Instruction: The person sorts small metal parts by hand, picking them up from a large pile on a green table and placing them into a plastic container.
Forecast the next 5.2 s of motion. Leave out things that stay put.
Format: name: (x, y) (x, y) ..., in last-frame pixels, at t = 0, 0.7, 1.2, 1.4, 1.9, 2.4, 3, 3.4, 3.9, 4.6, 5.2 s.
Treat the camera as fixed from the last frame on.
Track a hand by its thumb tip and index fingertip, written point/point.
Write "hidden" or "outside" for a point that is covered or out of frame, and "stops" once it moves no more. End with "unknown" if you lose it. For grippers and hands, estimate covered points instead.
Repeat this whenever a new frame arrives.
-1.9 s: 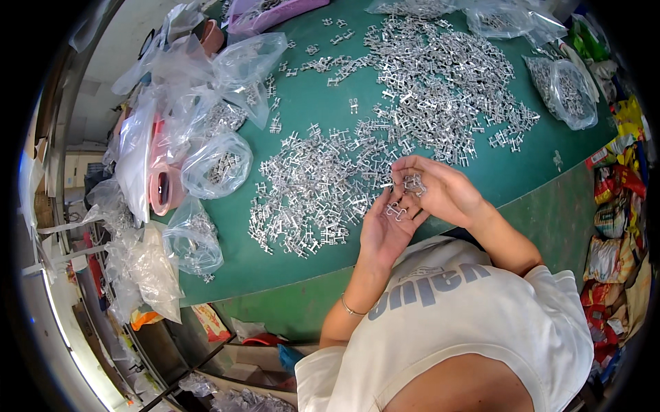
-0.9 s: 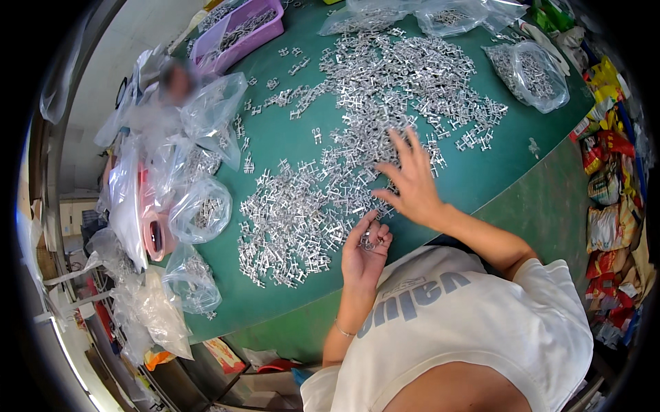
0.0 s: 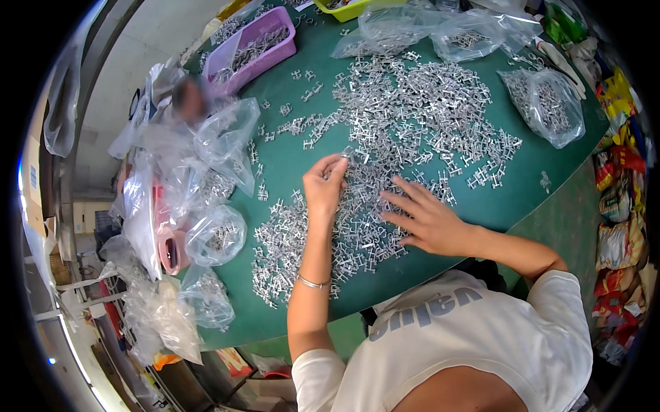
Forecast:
handful of small metal parts: hidden (348, 203) (363, 206) (371, 210) (394, 216) (387, 220) (386, 217) (388, 223) (387, 224) (376, 223) (392, 237)
left hand: (345, 159)/(347, 160) (370, 192)/(365, 176) (380, 196)/(380, 187) (393, 204)/(393, 193) (403, 197)/(408, 191) (411, 210)/(405, 187) (405, 210)/(404, 199) (412, 217)/(407, 205) (406, 209)/(408, 203) (385, 208)/(384, 196) (386, 218)/(392, 211)
right hand: (404, 244)/(387, 216) (385, 177)/(380, 174) (400, 185)/(395, 182) (402, 187)/(401, 182) (412, 181)/(405, 179) (421, 192)/(414, 179) (423, 204)/(419, 201) (425, 206)/(424, 198) (420, 210)/(418, 204) (409, 207)/(400, 195) (419, 215)/(410, 204)

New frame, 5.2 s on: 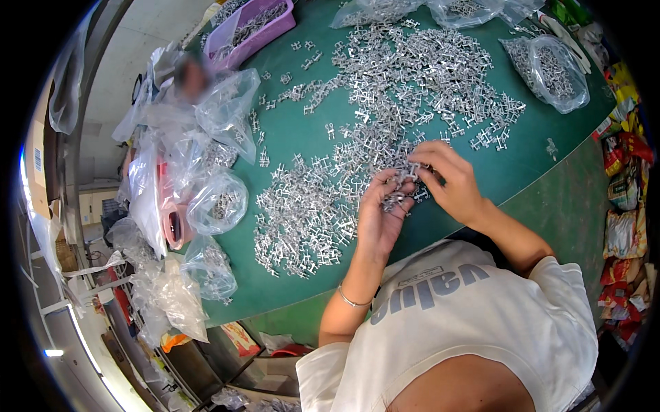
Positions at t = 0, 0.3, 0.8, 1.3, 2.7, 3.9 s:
handful of small metal parts: (394, 197) (403, 211) (391, 228) hidden (365, 209) (387, 244)
left hand: (387, 178)/(394, 170) (396, 185)/(413, 186) (384, 202)/(395, 216) (380, 165)/(371, 154) (358, 179)/(372, 181) (381, 217)/(397, 215)
right hand: (420, 172)/(411, 160) (419, 206)/(405, 192) (421, 179)/(413, 155) (415, 139)/(412, 118) (418, 140)/(417, 138) (404, 202)/(399, 194)

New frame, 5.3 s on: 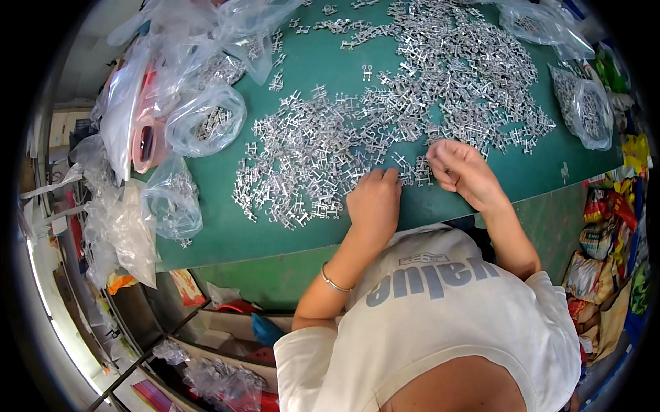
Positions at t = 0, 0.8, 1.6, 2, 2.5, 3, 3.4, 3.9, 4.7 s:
handful of small metal parts: hidden (377, 208) (315, 184) (313, 179) (310, 173) (306, 166) (321, 170) (343, 185) hidden
left hand: (397, 182)/(394, 173) (371, 182)/(382, 178) (329, 172)/(328, 165) (313, 157)/(305, 145) (342, 134)/(333, 126) (304, 148)/(310, 139) (319, 150)/(324, 141) (326, 164)/(340, 154) (282, 133)/(282, 120)
right hand: (436, 155)/(427, 158) (400, 162)/(393, 140) (354, 131)/(337, 122) (366, 114)/(352, 104) (367, 108)/(362, 104) (344, 134)/(337, 123) (346, 158)/(344, 147) (360, 164)/(351, 156) (341, 120)/(338, 101)

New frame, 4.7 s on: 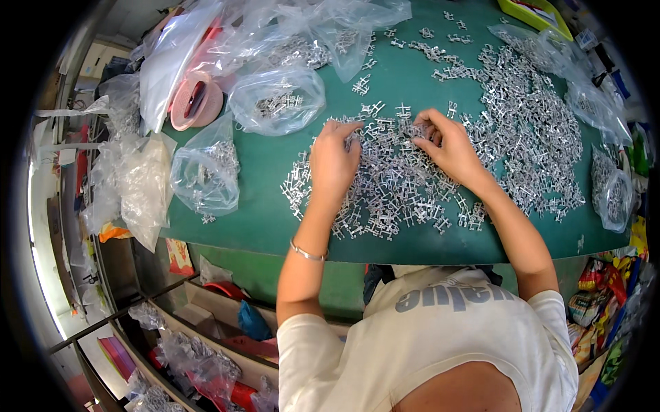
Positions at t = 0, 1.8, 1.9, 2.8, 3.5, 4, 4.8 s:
left hand: (356, 139)/(360, 126) (394, 196)/(401, 188) (394, 195)/(402, 188) (602, 165)/(592, 156) (621, 150)/(618, 147) (595, 161)/(592, 135) (500, 206)/(511, 196)
right hand: (417, 145)/(420, 126) (617, 197)/(611, 188) (631, 204)/(630, 198) (624, 208)/(621, 206) (631, 199)/(627, 198) (627, 208)/(638, 210) (545, 186)/(551, 171)

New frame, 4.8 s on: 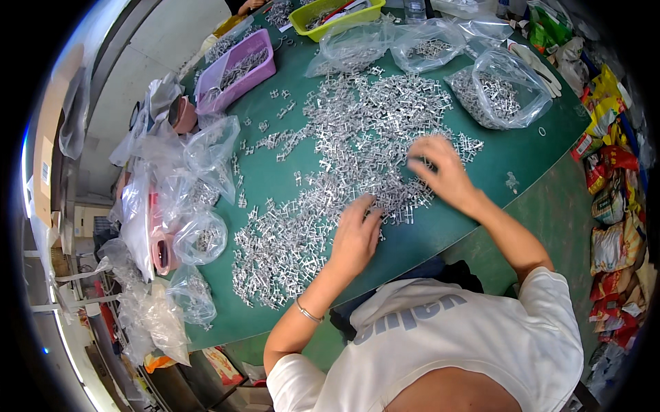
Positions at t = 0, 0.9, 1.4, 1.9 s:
left hand: (376, 223)/(379, 208) (372, 147)/(374, 137) (364, 155)/(377, 144) (370, 152)/(379, 140)
right hand: (413, 172)/(410, 154) (432, 119)/(430, 110) (441, 128)/(437, 120) (451, 142)/(446, 139)

